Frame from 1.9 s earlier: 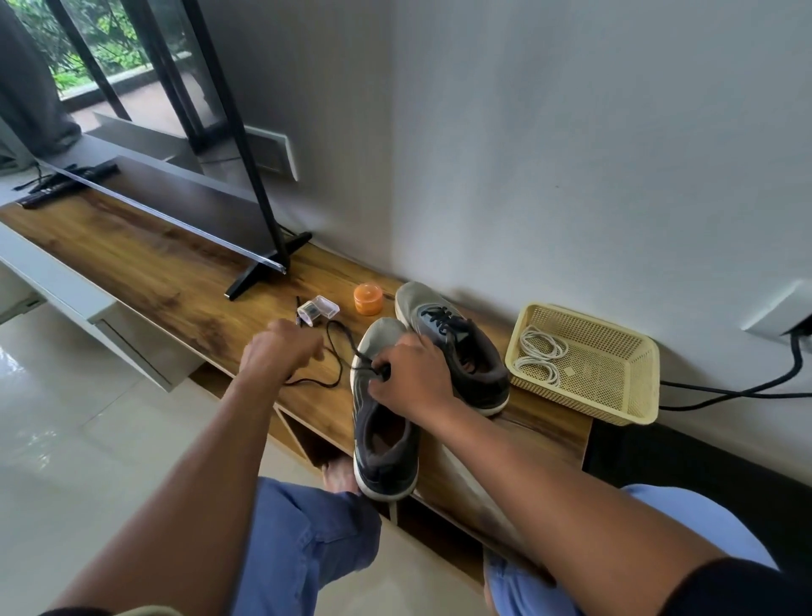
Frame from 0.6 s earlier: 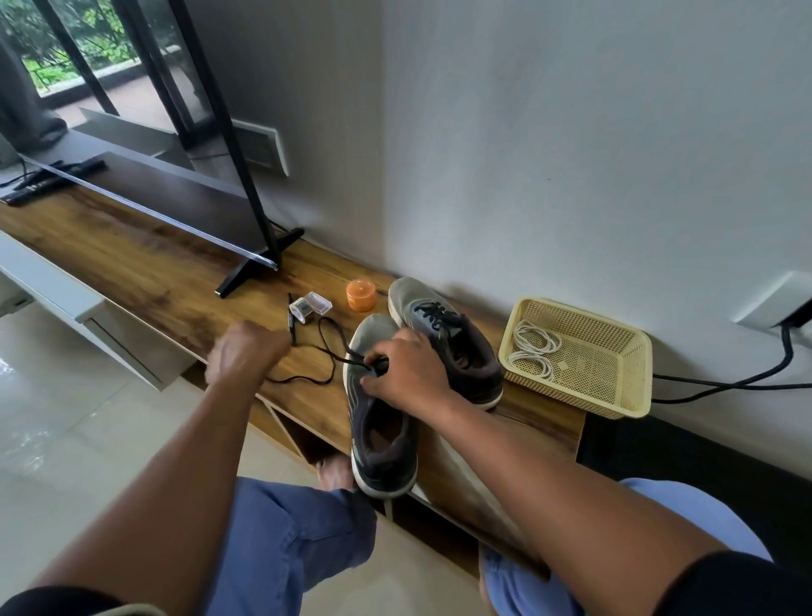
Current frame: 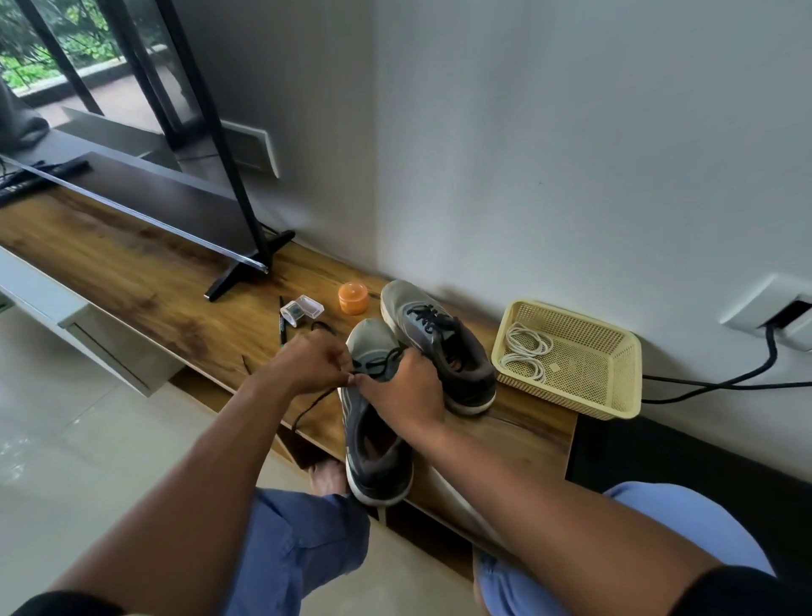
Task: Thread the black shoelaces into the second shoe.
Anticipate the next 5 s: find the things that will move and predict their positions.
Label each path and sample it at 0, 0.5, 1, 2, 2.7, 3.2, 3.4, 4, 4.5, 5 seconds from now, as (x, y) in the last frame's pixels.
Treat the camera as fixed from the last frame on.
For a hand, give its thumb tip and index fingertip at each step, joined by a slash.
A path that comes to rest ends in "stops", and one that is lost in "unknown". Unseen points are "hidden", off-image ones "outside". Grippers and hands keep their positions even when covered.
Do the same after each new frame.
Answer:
grey sneaker: (376, 419) (371, 402) stops
black shoelace: (332, 387) (321, 368) (316, 353) (328, 390) (342, 331) (347, 353) (350, 353) (341, 355) (333, 321) (320, 372)
left hand: (352, 381)/(349, 377) (327, 350)/(332, 345) (314, 344)/(314, 353) (370, 346)/(378, 355) (300, 356)/(303, 365) (317, 348)/(307, 347) (350, 292)/(361, 303) (359, 288)/(366, 301) (249, 271)/(251, 270) (255, 260)/(263, 260)
right hand: (352, 373)/(402, 359) (366, 363)/(393, 371) (364, 370)/(384, 359) (358, 294)/(359, 291) (463, 257)/(452, 242) (465, 273)/(457, 243) (418, 282)/(402, 271) (367, 308)/(378, 287) (378, 317)/(377, 321) (344, 335)/(320, 299)

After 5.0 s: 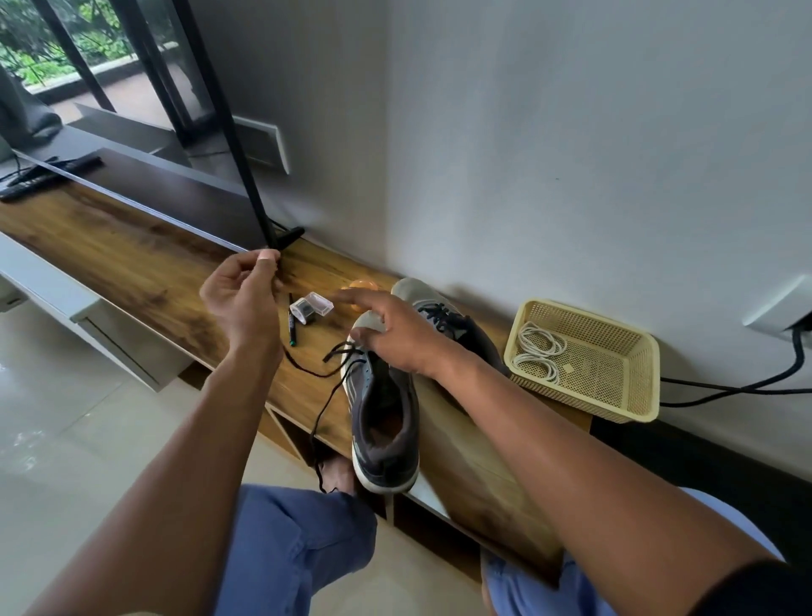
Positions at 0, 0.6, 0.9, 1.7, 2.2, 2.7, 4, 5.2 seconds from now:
black shoelace: (330, 371) (333, 388) (331, 401) (396, 353) (396, 352) (395, 351) (397, 353) (409, 312)
left hand: (266, 256)/(273, 256) (361, 338)/(363, 333) (380, 355)/(377, 351) (386, 355)/(387, 358) (383, 354)/(383, 360) (390, 352)/(390, 358) (402, 363)/(409, 349) (401, 378)/(413, 351)
right hand: (354, 334)/(330, 296) (381, 372)/(402, 367) (389, 369)/(400, 372) (415, 364)/(403, 355) (410, 363)/(399, 351) (407, 354)/(397, 357) (409, 289)/(418, 296) (432, 235)/(433, 253)

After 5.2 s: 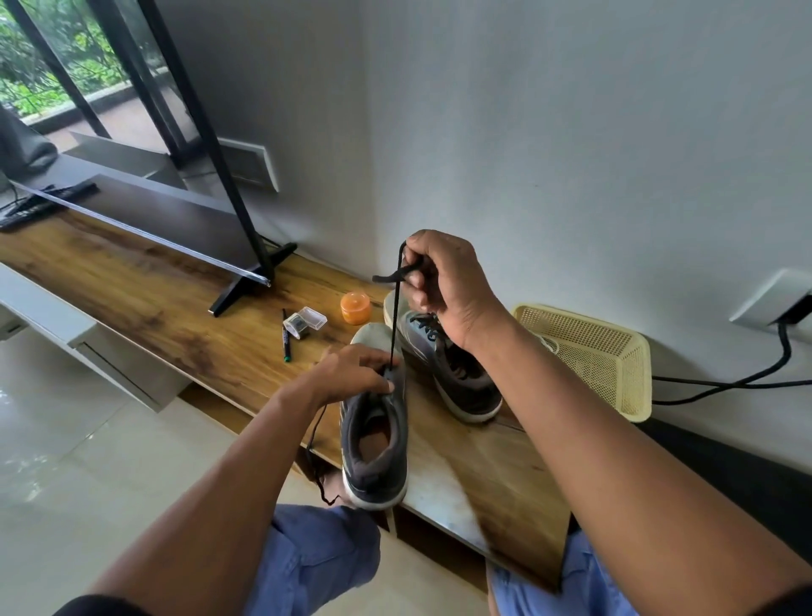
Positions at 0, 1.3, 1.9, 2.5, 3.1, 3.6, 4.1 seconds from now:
black shoelace: (395, 324) (401, 361) (362, 376) stops
left hand: (393, 389)/(405, 361) (366, 380)/(351, 381) (354, 381)/(350, 387) (341, 393)/(349, 386) (347, 387)/(354, 381) (347, 387)/(350, 383) (352, 390)/(357, 386)
right hand: (413, 248)/(415, 265) (422, 341)/(415, 339) (363, 374)/(360, 371) (358, 385)/(361, 384) (368, 381)/(377, 394) (359, 385)/(364, 387) (368, 381)/(367, 381)

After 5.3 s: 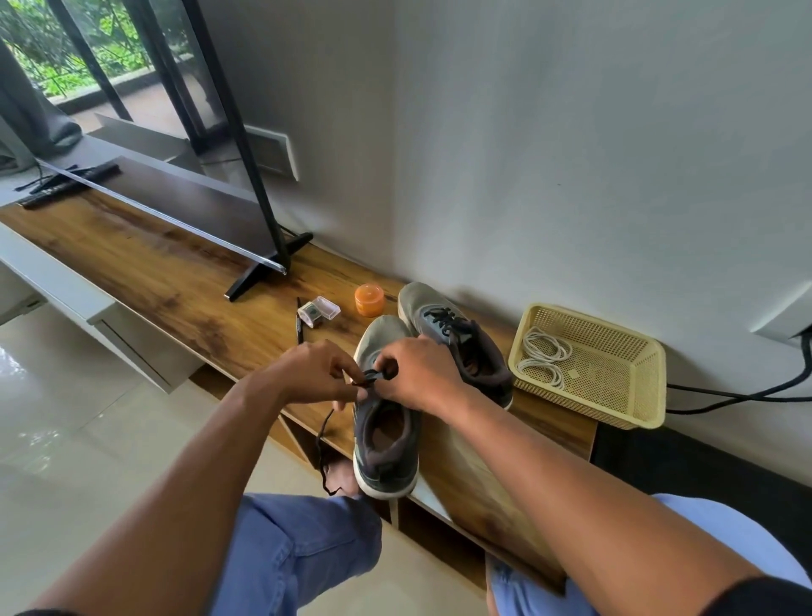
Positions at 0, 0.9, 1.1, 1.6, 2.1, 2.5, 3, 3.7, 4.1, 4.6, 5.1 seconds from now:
black shoelace: (368, 377) (326, 361) (327, 374) (330, 397) (377, 359) (387, 357) (390, 363) (400, 373) (400, 373) (401, 370) (394, 366)
left hand: (364, 391)/(365, 388) (200, 322)/(193, 320) (241, 302)/(233, 311) (303, 278)/(290, 269) (375, 266)/(433, 269) (389, 267)/(401, 267) (382, 369)/(379, 371) (391, 383)/(390, 387) (393, 378)/(390, 383) stops
right hand: (359, 383)/(375, 367) (369, 389)/(400, 344) (369, 388)/(399, 344) (388, 389)/(395, 355) (387, 329)/(390, 327) (394, 331)/(399, 334) (388, 408)/(409, 379) (433, 389)/(414, 380) (429, 391)/(411, 379) (415, 385)/(404, 379) (403, 373)/(401, 374)

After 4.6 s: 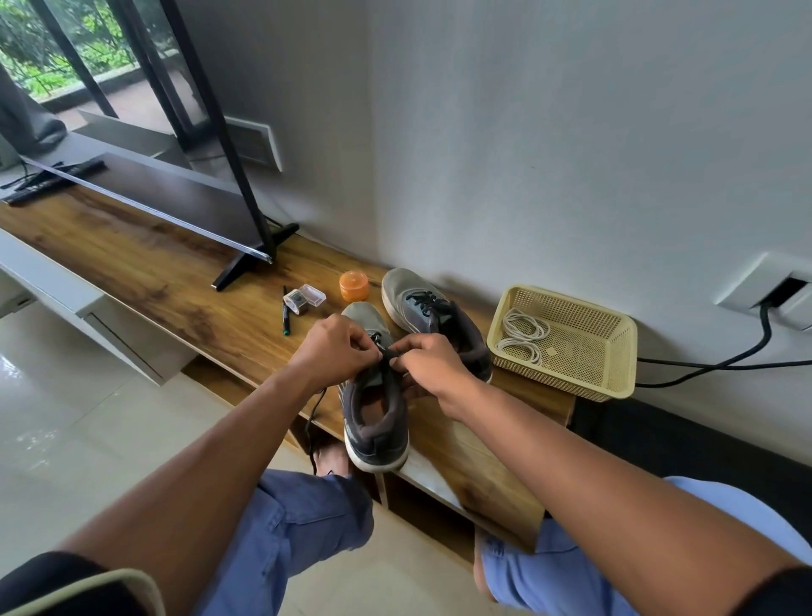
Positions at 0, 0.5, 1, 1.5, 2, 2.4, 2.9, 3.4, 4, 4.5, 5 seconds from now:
grey sneaker: (374, 389) (369, 386) (372, 385) (379, 383) (378, 383) (378, 382) (379, 381) (380, 381) (376, 382) (374, 383) (376, 370)
black shoelace: (382, 349) (376, 346) (381, 349) (384, 341) (388, 332) (399, 317) (373, 344) (402, 307) (379, 344) (357, 335) (370, 335)
left hand: (376, 353)/(374, 360) (370, 354)/(371, 358) (389, 358)/(390, 345) (394, 353)/(392, 339) (393, 361)/(386, 342) (393, 365)/(385, 346) (387, 365)/(384, 343) (388, 368)/(389, 336) (344, 355)/(337, 353) (361, 356)/(348, 334) (364, 357)/(341, 336)
right hand: (395, 363)/(384, 357) (384, 352)/(382, 353) (401, 350)/(393, 349) (401, 337)/(396, 338) (399, 305)/(395, 311) (416, 240)/(423, 239) (384, 344)/(394, 351) (436, 253)/(449, 267) (408, 358)/(416, 373) (364, 367)/(378, 346) (403, 347)/(401, 351)

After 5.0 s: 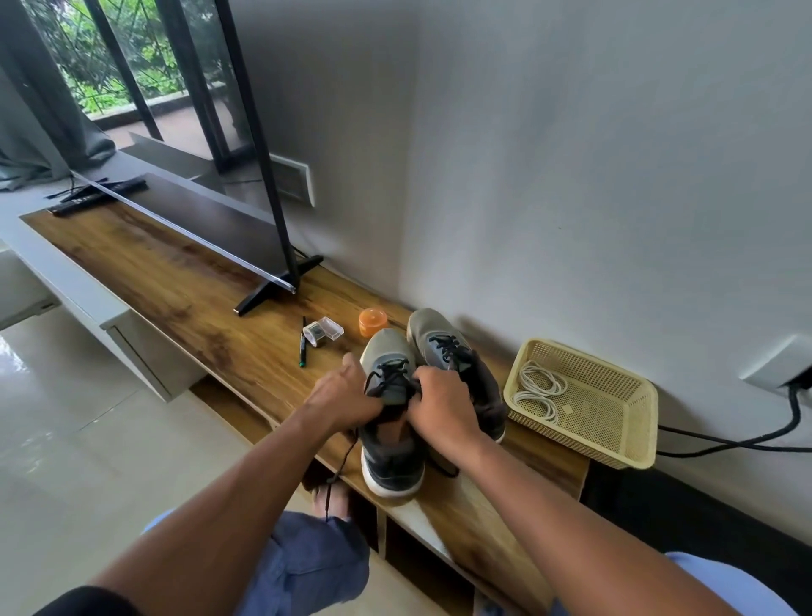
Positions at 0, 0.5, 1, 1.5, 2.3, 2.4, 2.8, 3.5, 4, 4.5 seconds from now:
black shoelace: (387, 377) (366, 377) (364, 336) (354, 378) (391, 357) (391, 359) (387, 356) (402, 371) (411, 381) (409, 377)
left hand: (380, 400)/(358, 376) (361, 362)/(342, 378) (341, 313)/(337, 343) (318, 310)/(309, 353) (388, 342)/(388, 331) (387, 327)/(388, 326) (372, 311)/(375, 316) (397, 369)/(400, 370) (403, 385)/(404, 384) (398, 386)/(400, 386)
right hand: (420, 394)/(417, 397) (402, 398)/(404, 375) (387, 340)/(387, 352) (404, 350)/(398, 328) (390, 327)/(390, 335) (381, 330)/(384, 346) (420, 350)/(408, 345) (397, 378)/(408, 386) (428, 387)/(420, 392) (421, 390)/(409, 389)

